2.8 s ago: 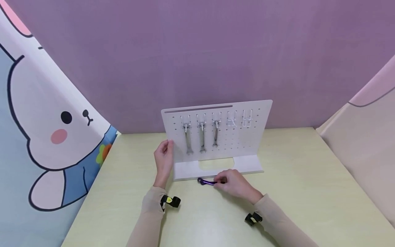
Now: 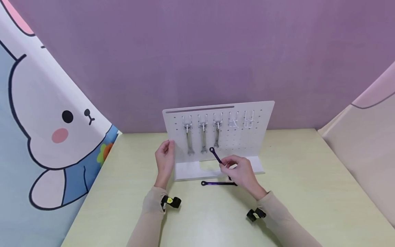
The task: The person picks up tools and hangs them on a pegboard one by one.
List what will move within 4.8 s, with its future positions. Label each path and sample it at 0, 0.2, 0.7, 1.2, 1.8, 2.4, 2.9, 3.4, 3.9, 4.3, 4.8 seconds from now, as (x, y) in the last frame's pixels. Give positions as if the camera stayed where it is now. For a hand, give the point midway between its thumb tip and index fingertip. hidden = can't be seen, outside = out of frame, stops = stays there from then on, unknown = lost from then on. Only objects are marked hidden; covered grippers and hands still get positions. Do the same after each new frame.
dark purple combination wrench: (220, 163) (222, 162) (225, 156) (231, 149) (237, 144) (236, 141) (234, 140) (234, 137) (233, 135) stops
right hand: (219, 165) (220, 164) (223, 158) (229, 150) (236, 145) (235, 142) (233, 140) (233, 137) (232, 138) (232, 139) (231, 146)

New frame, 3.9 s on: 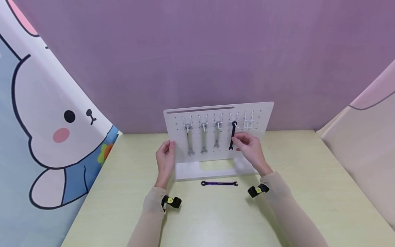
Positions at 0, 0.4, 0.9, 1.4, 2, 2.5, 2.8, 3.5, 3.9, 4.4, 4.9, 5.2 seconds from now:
right hand: (232, 138) (232, 140) (231, 146) (226, 159) (217, 178) (217, 187) (217, 189) (217, 190) (216, 191) (215, 190) (216, 186) (217, 183)

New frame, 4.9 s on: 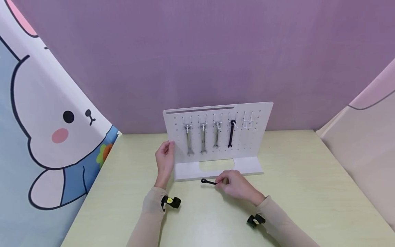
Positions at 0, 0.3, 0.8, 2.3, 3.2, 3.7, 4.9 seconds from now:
dark purple combination wrench: (218, 184) (219, 182) (224, 171) (249, 142) (251, 141) (251, 143) (247, 136)
right hand: (215, 186) (216, 183) (221, 172) (248, 142) (249, 138) (249, 141) (246, 133)

